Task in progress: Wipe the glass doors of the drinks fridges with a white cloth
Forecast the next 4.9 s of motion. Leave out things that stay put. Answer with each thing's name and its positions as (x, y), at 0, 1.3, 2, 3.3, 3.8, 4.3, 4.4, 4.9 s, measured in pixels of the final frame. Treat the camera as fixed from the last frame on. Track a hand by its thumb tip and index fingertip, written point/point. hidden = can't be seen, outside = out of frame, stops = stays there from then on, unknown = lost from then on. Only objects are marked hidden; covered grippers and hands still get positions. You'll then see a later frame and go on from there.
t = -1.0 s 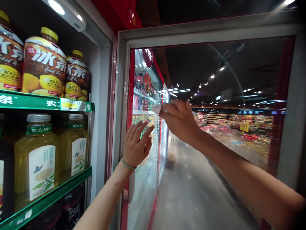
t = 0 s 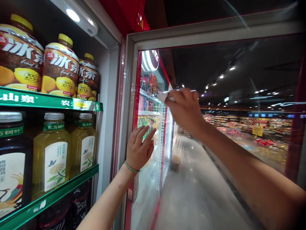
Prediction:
white cloth: (164, 97) (141, 95) (136, 118) (156, 122) (161, 127) (166, 132) (181, 122) (191, 127)
left hand: (150, 140)/(157, 130) (141, 147)/(148, 137) (140, 151)/(146, 143) (139, 152)/(146, 143) (141, 152)/(148, 142) (151, 154)/(157, 144) (155, 155)/(161, 144) (170, 160)/(178, 149)
right hand: (170, 108)/(158, 106) (150, 102)/(140, 101) (146, 119)/(138, 119) (167, 127)/(157, 127) (173, 131)/(162, 130) (181, 134)/(171, 132) (185, 133)/(175, 130) (198, 137)/(186, 131)

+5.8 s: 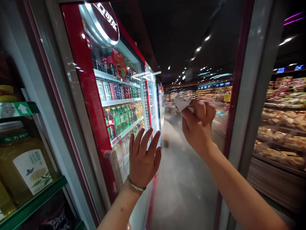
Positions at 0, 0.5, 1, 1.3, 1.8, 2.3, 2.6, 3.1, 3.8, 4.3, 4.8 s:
white cloth: (182, 104) (186, 112) (194, 115) (204, 116) (225, 112) (213, 127) (221, 134) (216, 129) (207, 132) (217, 126) (210, 133)
left hand: (157, 147)/(161, 133) (168, 144)/(173, 130) (176, 139)/(181, 124) (180, 141)/(191, 128) (186, 139)/(193, 126) (185, 138)/(194, 125) (186, 140)/(195, 126) (188, 141)/(193, 127) (187, 140)/(190, 127) (186, 140)/(193, 127) (187, 140)/(193, 127)
right hand: (181, 118)/(170, 110) (196, 121)/(183, 113) (202, 120)/(191, 112) (212, 120)/(201, 113) (222, 123)/(214, 117) (221, 137)/(211, 129) (228, 139)/(219, 136) (222, 141)/(214, 136) (219, 139)/(209, 135) (219, 136)/(211, 132) (217, 137)/(207, 133)

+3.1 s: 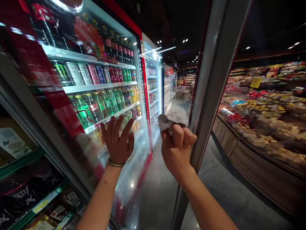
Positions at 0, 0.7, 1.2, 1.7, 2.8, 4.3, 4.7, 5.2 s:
white cloth: (166, 124) (154, 126) (166, 120) (156, 128) (155, 119) (169, 121) (169, 130) (163, 120)
left hand: (131, 133)/(132, 120) (131, 133)/(133, 120) (131, 132)/(133, 120) (131, 133)/(132, 120) (131, 132)/(132, 120) (131, 138)/(140, 129) (143, 145)/(154, 139) (138, 141)/(138, 131)
right hand: (169, 137)/(161, 131) (164, 135)/(155, 130) (166, 132)/(157, 127) (161, 133)/(151, 128) (162, 129)/(153, 124) (172, 136)/(162, 128) (177, 139)/(166, 132) (167, 134)/(157, 127)

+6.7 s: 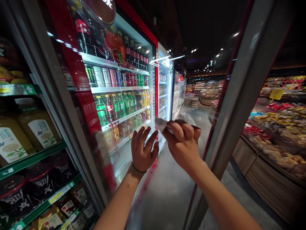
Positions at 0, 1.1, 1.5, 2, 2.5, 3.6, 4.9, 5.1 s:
left hand: (155, 142)/(157, 132) (147, 139)/(144, 128) stops
right hand: (174, 131)/(164, 127) (171, 130)/(162, 126) (174, 129)/(163, 126) (175, 132)/(165, 130) (175, 131)/(166, 128) (173, 133)/(162, 126) (166, 132)/(157, 126) (165, 132)/(157, 127)

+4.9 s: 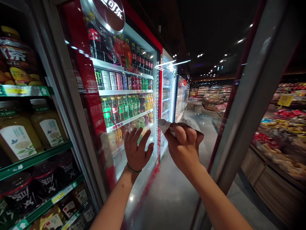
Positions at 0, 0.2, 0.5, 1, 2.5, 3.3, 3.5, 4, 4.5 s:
white cloth: (165, 126) (166, 129) (171, 126) (167, 128) (175, 125) (168, 124) (160, 132) (158, 124) (157, 122)
left hand: (151, 142)/(150, 131) (152, 142)/(150, 131) (151, 140)/(150, 130) (151, 140)/(151, 130) (149, 142)/(149, 132) (141, 140)/(141, 130) (141, 140)/(141, 130) (139, 139)/(136, 128) (138, 138)/(136, 129)
right hand: (172, 135)/(163, 129) (171, 136)/(163, 131) (174, 134)/(166, 130) (171, 135)/(163, 129) (173, 137)/(165, 128) (168, 137)/(159, 125) (164, 139)/(155, 129) (161, 134)/(152, 127) (159, 133)/(151, 126)

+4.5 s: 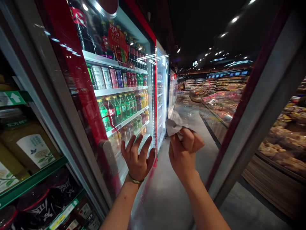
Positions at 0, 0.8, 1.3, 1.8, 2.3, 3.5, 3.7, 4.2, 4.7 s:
white cloth: (174, 127) (168, 133) (164, 141) (160, 138) (160, 139) (166, 127) (160, 139) (159, 135) (160, 129)
left hand: (152, 147)/(151, 138) (150, 148)/(150, 139) (149, 149)/(150, 140) (150, 150)/(150, 142) (149, 149)/(150, 140) (148, 148)/(149, 141) (144, 148)/(148, 141) (134, 147)/(133, 139) (133, 148)/(131, 140)
right hand: (177, 140)/(168, 134) (173, 141)/(165, 137) (170, 147)/(159, 140) (167, 145)/(156, 138) (167, 144)/(156, 139) (168, 137)/(159, 132) (165, 142)/(154, 138) (164, 140)/(152, 136) (165, 138)/(152, 132)

